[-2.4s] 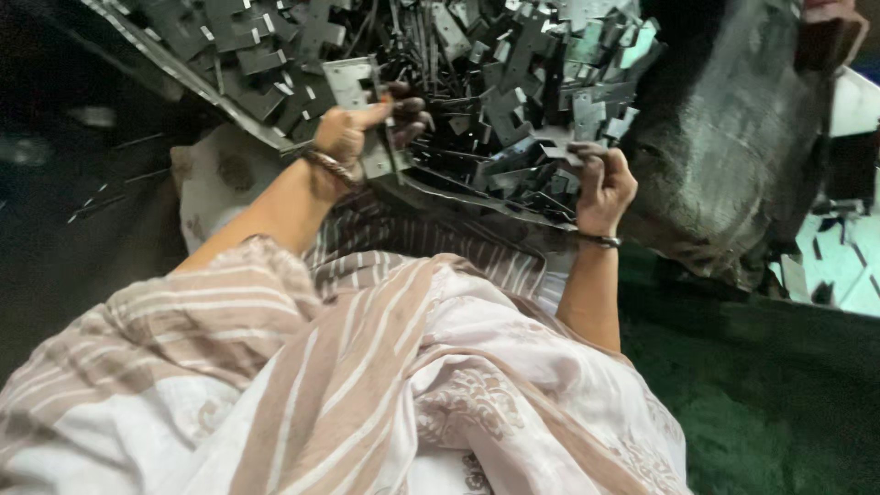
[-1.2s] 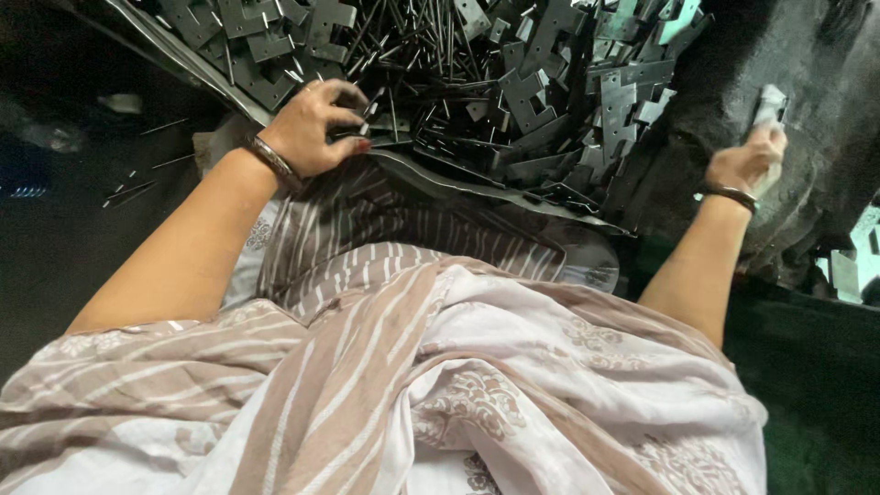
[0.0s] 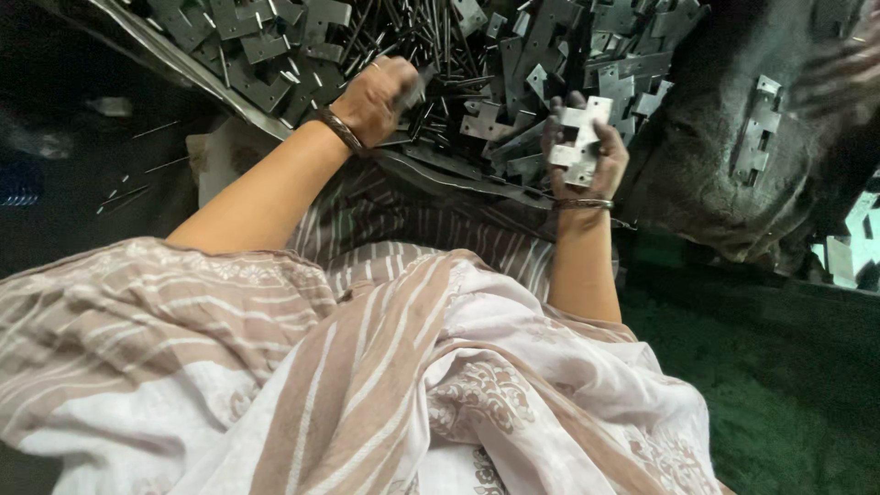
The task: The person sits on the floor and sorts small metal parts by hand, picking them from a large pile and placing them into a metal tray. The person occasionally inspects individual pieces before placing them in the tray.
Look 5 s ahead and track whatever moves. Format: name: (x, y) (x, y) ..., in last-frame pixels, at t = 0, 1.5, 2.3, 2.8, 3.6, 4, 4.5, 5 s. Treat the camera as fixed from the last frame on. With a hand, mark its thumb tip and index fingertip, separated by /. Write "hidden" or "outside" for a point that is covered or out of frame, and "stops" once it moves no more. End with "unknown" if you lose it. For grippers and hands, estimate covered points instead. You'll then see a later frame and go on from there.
steel hinge leaf with pin: (408, 94) (746, 148) (746, 148) (746, 148) hidden hidden hidden hidden
steel hinge leaf: (580, 140) (754, 150) (754, 150) (754, 150) hidden hidden hidden hidden
steel hinge leaf with pin: hidden (369, 85) (387, 47) (368, 83) (800, 75) (756, 133) stops
steel hinge leaf: hidden (477, 132) (494, 134) (513, 125) (812, 81) (763, 136) stops
steel hinge leaf with pin: hidden hidden hidden hidden hidden (378, 58) (370, 37) (390, 73)
steel hinge leaf: hidden hidden hidden hidden (500, 133) (500, 133) (489, 115) (606, 81)
left hand: (406, 88)/(415, 78) (357, 50)/(351, 47) (377, 46)/(380, 40) (371, 47)/(395, 43) (314, 63)/(327, 44) (381, 77)/(369, 58) (367, 57)/(345, 19) outside
right hand: (603, 123)/(578, 95) (481, 158)/(480, 135) (510, 130)/(506, 118) (509, 147)/(516, 126) (762, 115)/(802, 88) (606, 103)/(622, 70) (491, 147)/(481, 134) (609, 113)/(629, 93)

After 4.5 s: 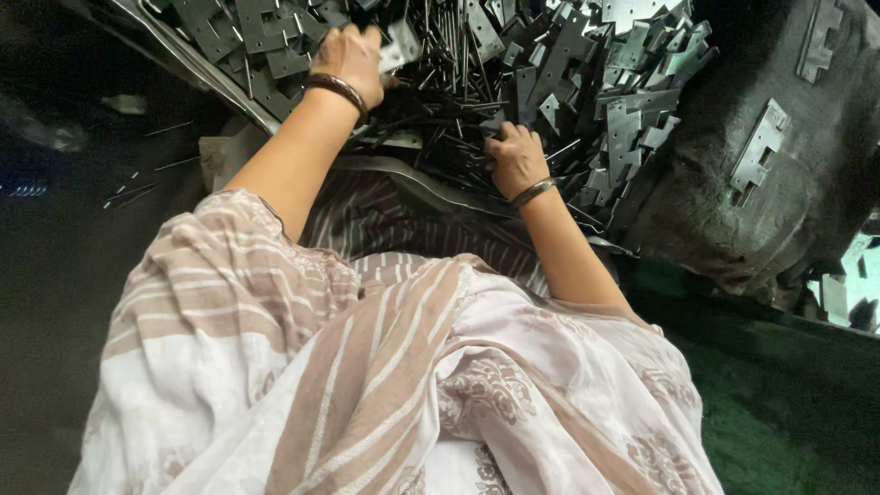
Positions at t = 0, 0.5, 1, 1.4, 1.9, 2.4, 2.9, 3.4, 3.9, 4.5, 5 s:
steel hinge leaf with pin: (390, 49) (406, 78) (430, 125) (666, 101) (744, 143) (744, 143) (744, 143) (744, 143) (744, 143) (744, 143) hidden
steel hinge leaf: (498, 128) (609, 95) (457, 141) (667, 104) (751, 145) (751, 145) (751, 145) (751, 145) (751, 145) (751, 145) hidden
steel hinge leaf with pin: hidden hidden hidden hidden hidden hidden (408, 114) (400, 117) hidden hidden (390, 120)
steel hinge leaf: hidden hidden hidden hidden hidden hidden (530, 75) (447, 146) (485, 149) (514, 126) (457, 167)
left hand: (384, 72)/(365, 37) (309, 5)/(307, 9) (477, 106)/(474, 123) (332, 152)/(313, 127) (378, 139)/(356, 119) (377, 94)/(370, 78) (371, 108)/(356, 66) (366, 86)/(352, 80) (406, 92)/(409, 94) (447, 98)/(435, 105) (498, 302)/(498, 293)
right hand: (499, 159)/(490, 146) (612, 127)/(632, 110) (472, 159)/(476, 111) (657, 138)/(684, 109) (684, 120)/(721, 87) (630, 102)/(634, 87) (509, 88)/(543, 36) (466, 107)/(461, 93) (494, 148)/(497, 110) (516, 129)/(525, 104) (581, 264)/(579, 228)

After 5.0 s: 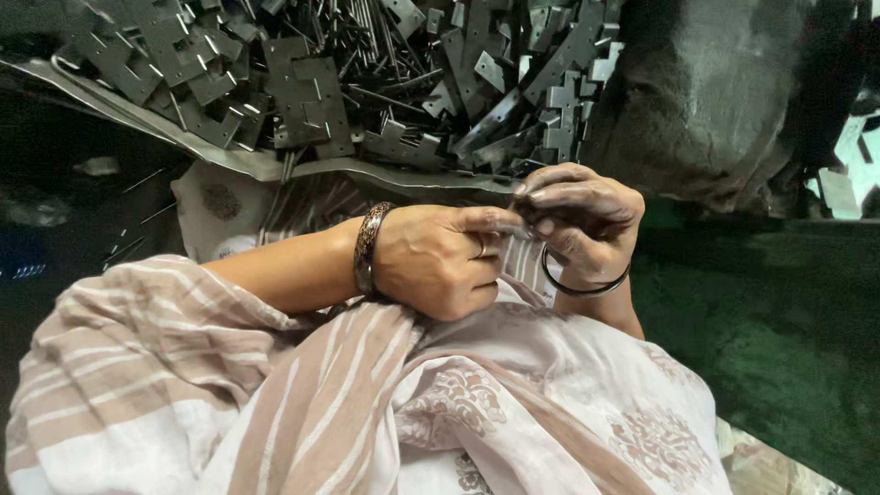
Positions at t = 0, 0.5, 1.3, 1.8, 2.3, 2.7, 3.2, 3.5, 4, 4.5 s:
left hand: (471, 284)/(470, 274) (501, 317)/(510, 306) (517, 359)/(515, 351) (516, 356)/(513, 351) (512, 355)/(508, 348) (515, 350)/(506, 342) (507, 352)/(503, 337) stops
right hand: (547, 229)/(539, 191) (583, 289)/(585, 254) (575, 294)/(590, 271) (570, 268)/(589, 257) (563, 268)/(580, 256) (567, 265)/(581, 248) (563, 258)/(572, 244) (559, 256)/(571, 246) (557, 266)/(566, 254) (557, 261)/(562, 253)

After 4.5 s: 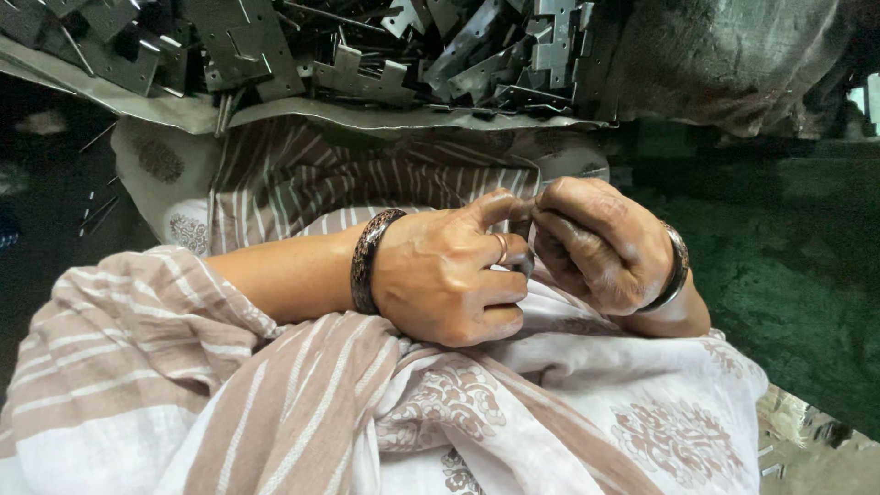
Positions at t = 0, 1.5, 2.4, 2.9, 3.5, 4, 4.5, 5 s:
right hand: (544, 215)/(549, 207) (540, 239)/(559, 236) (541, 238)/(569, 223) (540, 241)/(560, 226) (553, 243)/(584, 208) (566, 241)/(571, 246) (549, 245)/(552, 242) (558, 245)/(556, 247)

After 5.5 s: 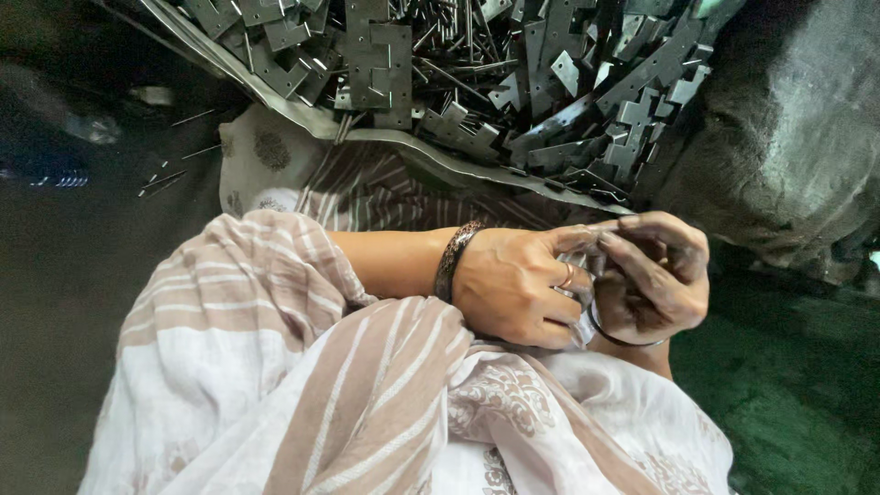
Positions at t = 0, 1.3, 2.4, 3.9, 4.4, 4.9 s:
steel hinge leaf with pin: (385, 74) (394, 41) (452, 32) hidden hidden hidden
steel hinge leaf: (461, 131) (466, 76) (482, 37) hidden hidden hidden
steel hinge leaf: hidden hidden hidden (568, 40) (592, 26) (415, 51)
left hand: (550, 341)/(562, 330) (394, 32)/(378, 19) (447, 28)/(421, 1) (422, 45)/(417, 32) (405, 37)/(395, 20) (425, 14)/(447, 24)
right hand: (614, 259)/(610, 236) (485, 103)/(484, 81) (492, 58)/(497, 49) (588, 60)/(588, 45) (589, 41)/(600, 33) (483, 46)/(481, 26)

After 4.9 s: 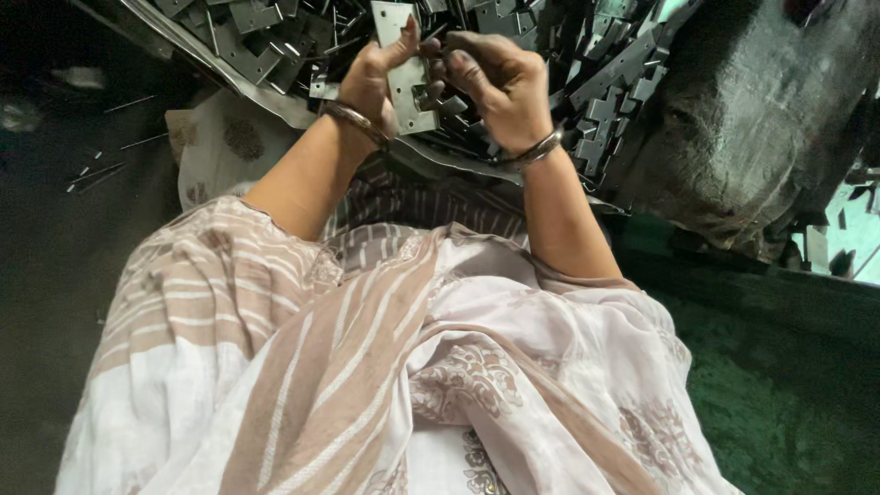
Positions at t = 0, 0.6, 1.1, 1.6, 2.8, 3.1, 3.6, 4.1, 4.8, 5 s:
steel hinge leaf: (403, 66) (393, 73) (354, 39) (488, 50) (809, 138) hidden hidden hidden hidden hidden
steel hinge leaf: hidden (496, 112) (561, 120) (501, 62) (815, 140) hidden hidden hidden hidden hidden
steel hinge leaf with pin: hidden hidden hidden hidden hidden (420, 62) (342, 13) (445, 96) (814, 93) (784, 72)
steel hinge leaf: hidden hidden hidden hidden (668, 56) (650, 77) (545, 107) (461, 121) (823, 96) (791, 75)
left hand: (411, 25)/(431, 34) (393, 72)/(404, 62) (373, 6)/(384, 1) (489, 37)/(481, 45) unknown
right hand: (467, 59)/(465, 38) (512, 117)/(510, 99) (573, 103)/(562, 69) (509, 105)/(524, 47) (622, 84)/(670, 50) (673, 70)/(686, 57) (537, 135)/(542, 108) (469, 150)/(460, 106) (765, 96)/(809, 67) (756, 108)/(796, 72)

